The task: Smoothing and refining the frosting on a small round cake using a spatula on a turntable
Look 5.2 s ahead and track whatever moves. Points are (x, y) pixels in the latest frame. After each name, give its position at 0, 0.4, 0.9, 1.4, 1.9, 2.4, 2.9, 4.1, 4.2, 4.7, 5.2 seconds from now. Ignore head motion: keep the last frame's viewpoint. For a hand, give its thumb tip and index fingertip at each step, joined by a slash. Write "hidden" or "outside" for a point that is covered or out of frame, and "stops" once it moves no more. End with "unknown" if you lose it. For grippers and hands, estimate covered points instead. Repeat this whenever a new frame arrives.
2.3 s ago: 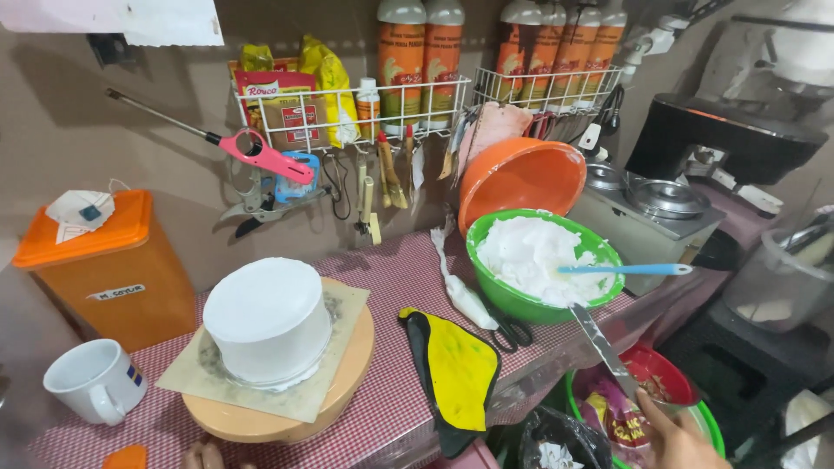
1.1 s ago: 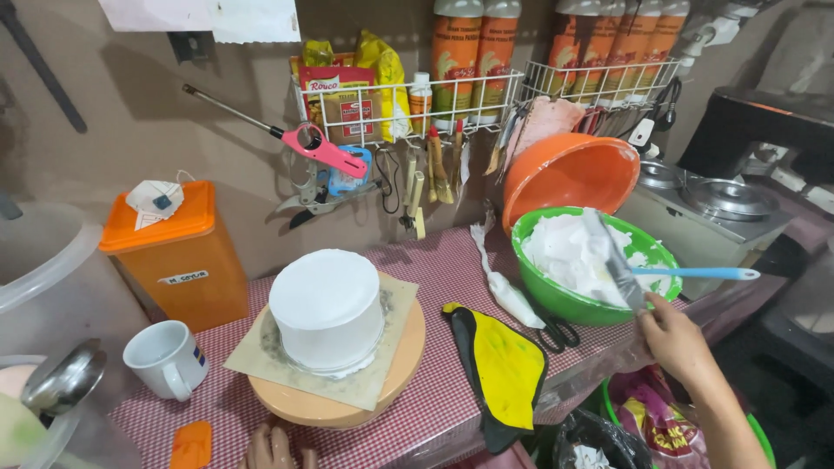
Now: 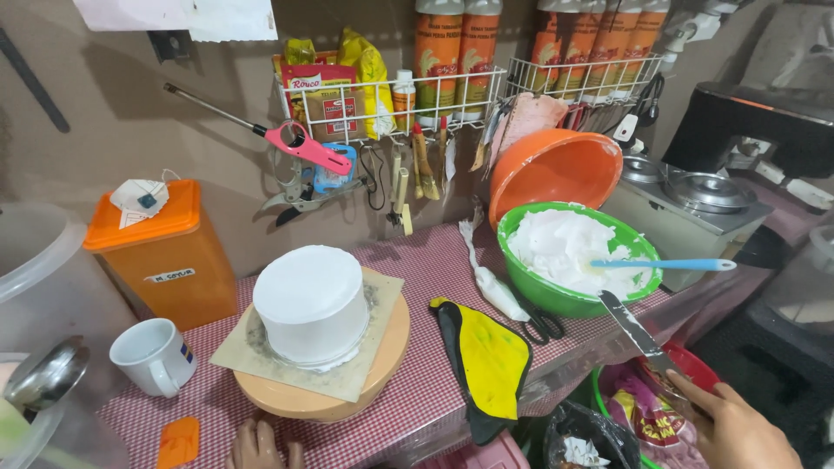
metal icing spatula with black handle: (645, 343) (636, 319) (602, 373) (538, 371) (469, 359) (390, 243) (344, 256) (332, 293) (338, 261) (334, 263) (334, 239)
left hand: (291, 437)/(267, 426) (290, 441)/(266, 426) (286, 446)/(261, 426) (286, 445)/(263, 426) (289, 442)/(270, 427) (323, 408)/(337, 395) (355, 388)/(380, 388) (265, 396)/(284, 390) (255, 401)/(257, 403) (360, 437)/(350, 388) (306, 446)/(300, 398)
right hand: (683, 409)/(675, 371) (670, 380)/(661, 366) (613, 421)/(594, 420) (551, 431)/(536, 431) (499, 420)/(469, 415) (458, 287)/(427, 261) (421, 283)/(386, 256) (416, 283)/(377, 273) (415, 269)/(380, 258) (412, 272)/(380, 255) (406, 248)/(373, 233)

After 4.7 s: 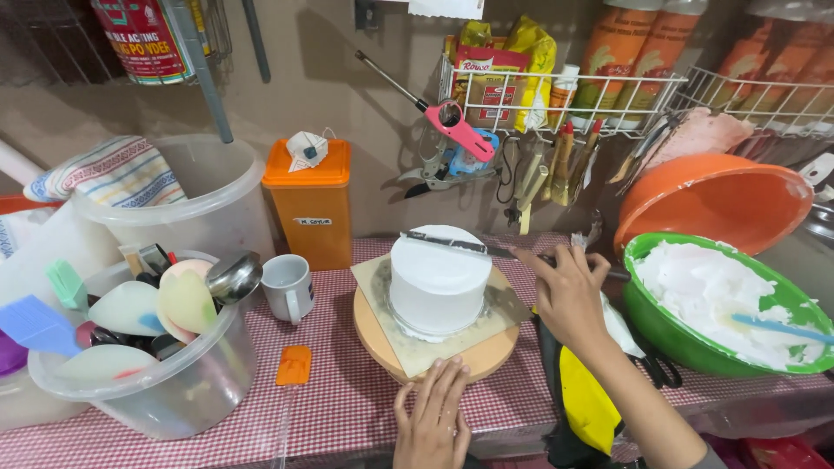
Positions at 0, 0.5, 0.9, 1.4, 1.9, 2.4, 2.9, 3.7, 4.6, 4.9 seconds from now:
metal icing spatula with black handle: (469, 246) (470, 224) (471, 267) (470, 219) (472, 292) (464, 229) (473, 251) (457, 285) (456, 268) (525, 284)
left hand: (461, 417)/(464, 369) (407, 407)/(415, 363) (368, 382)/(375, 335) (415, 430)/(436, 382) (380, 404)/(383, 355) (419, 438)/(448, 396) (375, 417)/(387, 378) (419, 429)/(448, 383) (392, 416)/(401, 374) (390, 417)/(399, 373)
right hand: (546, 274)/(517, 250) (542, 249)/(510, 226) (558, 276)/(514, 259) (544, 239)/(510, 222) (569, 284)/(518, 270) (535, 245)/(501, 227) (551, 262)/(506, 250) (546, 270)/(497, 266) (554, 281)/(503, 261) (600, 316)/(577, 305)

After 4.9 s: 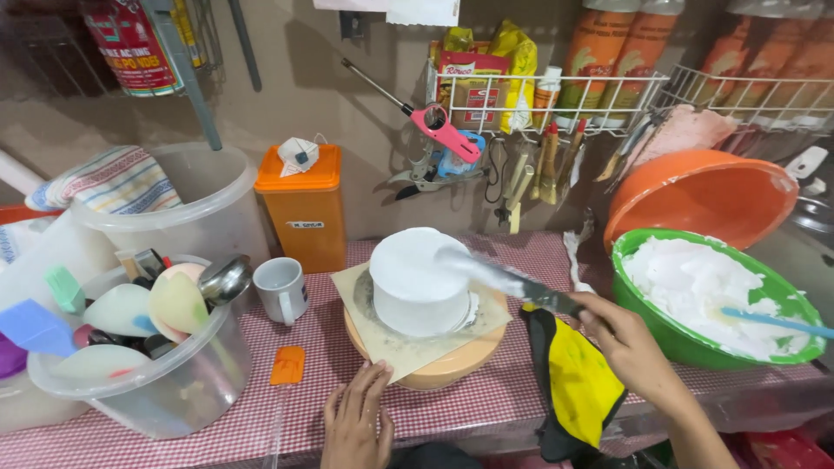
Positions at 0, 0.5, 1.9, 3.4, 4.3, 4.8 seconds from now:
metal icing spatula with black handle: (511, 281) (722, 325) (729, 335) (774, 391) (353, 220) (359, 226)
left hand: (382, 414)/(389, 371) (384, 408)/(385, 370) (385, 412)/(383, 375) (443, 437)/(414, 377) (521, 385)/(521, 332) (523, 394)/(519, 337)
right hand: (582, 311)/(561, 301) (740, 406)/(742, 363) (770, 407)/(762, 364) (797, 455)/(759, 445) (349, 200)/(357, 206) (351, 217)/(367, 214)

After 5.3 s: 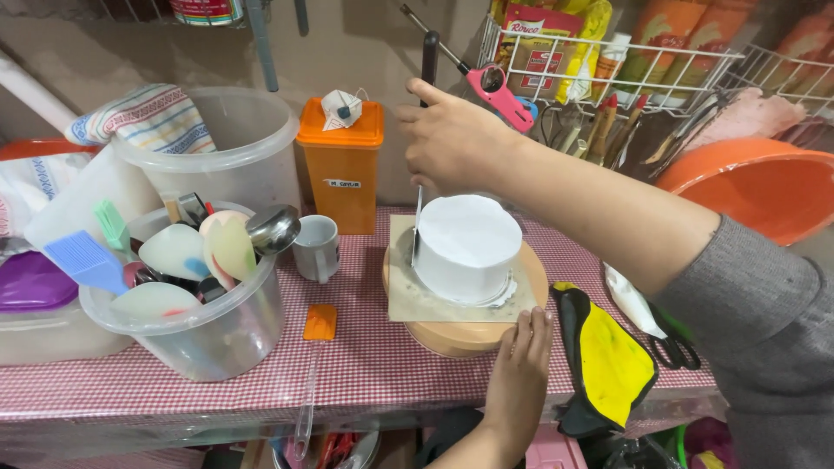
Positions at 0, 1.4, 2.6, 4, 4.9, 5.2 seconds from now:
metal icing spatula with black handle: (421, 189) (436, 163) (449, 169) (452, 174) (443, 176) (443, 177)
round peach cake turntable: (465, 297) (471, 296) (477, 295) (478, 297) stops
white frosted cake on square board: (467, 249) (475, 252) (484, 257) (481, 265) stops
left hand: (546, 378)/(551, 321) (412, 366)/(425, 316) (471, 385)/(487, 340) (464, 398)/(491, 358) (497, 392)/(519, 348) (489, 386)/(513, 346)
right hand: (415, 185)/(433, 172) (438, 193)/(451, 186) (458, 192)/(458, 196) (456, 204)/(459, 206) (447, 203)/(450, 204) (449, 204)/(449, 205)

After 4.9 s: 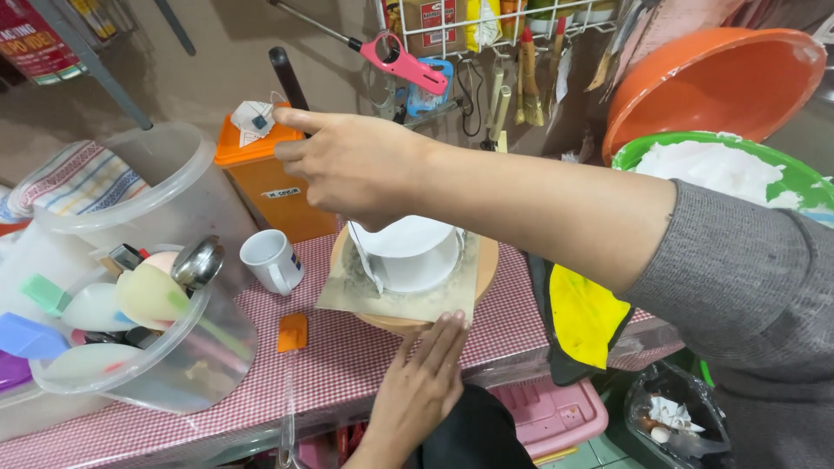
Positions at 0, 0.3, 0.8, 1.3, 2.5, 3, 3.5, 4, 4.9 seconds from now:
metal icing spatula with black handle: (328, 172) (329, 173) (328, 171) (329, 166) (344, 165) (348, 165) (352, 170) (345, 173) (342, 174)
left hand: (453, 369)/(462, 323) (446, 365)/(457, 323) (369, 359)/(374, 333) (440, 361)/(452, 325) (357, 329)/(347, 312) (458, 360)/(466, 322) (367, 352)/(365, 330) (486, 374)/(490, 325) (336, 352)/(339, 320)
right hand: (338, 199)/(348, 199) (342, 200)/(348, 199) (342, 200)/(348, 198) (341, 194)/(349, 196) (357, 188)/(364, 190) (361, 191)/(367, 193) (364, 196)/(369, 197) (359, 202)/(367, 201) (356, 207)/(356, 204)

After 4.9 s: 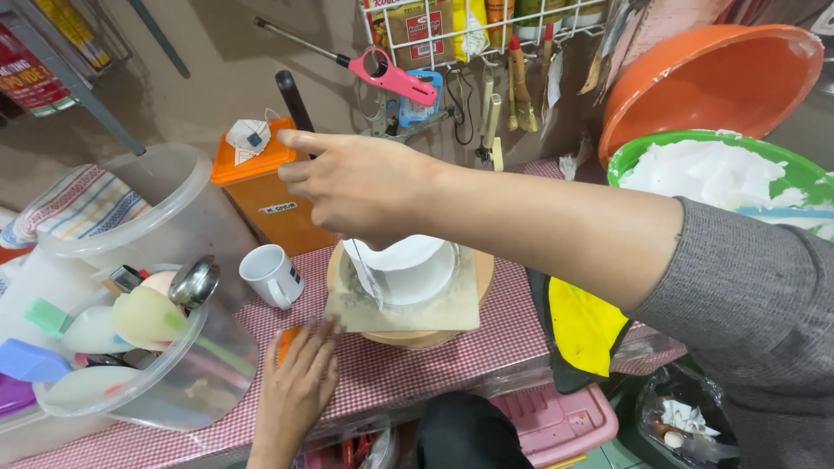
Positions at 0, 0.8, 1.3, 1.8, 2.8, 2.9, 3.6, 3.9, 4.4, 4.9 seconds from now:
left hand: (334, 362)/(337, 330) (390, 376)/(398, 346) (393, 356)/(385, 322) (425, 373)/(427, 339) (464, 361)/(474, 323) (450, 369)/(460, 332) (370, 362)/(374, 343) (464, 385)/(483, 346) (454, 385)/(471, 343) (394, 386)/(398, 364)

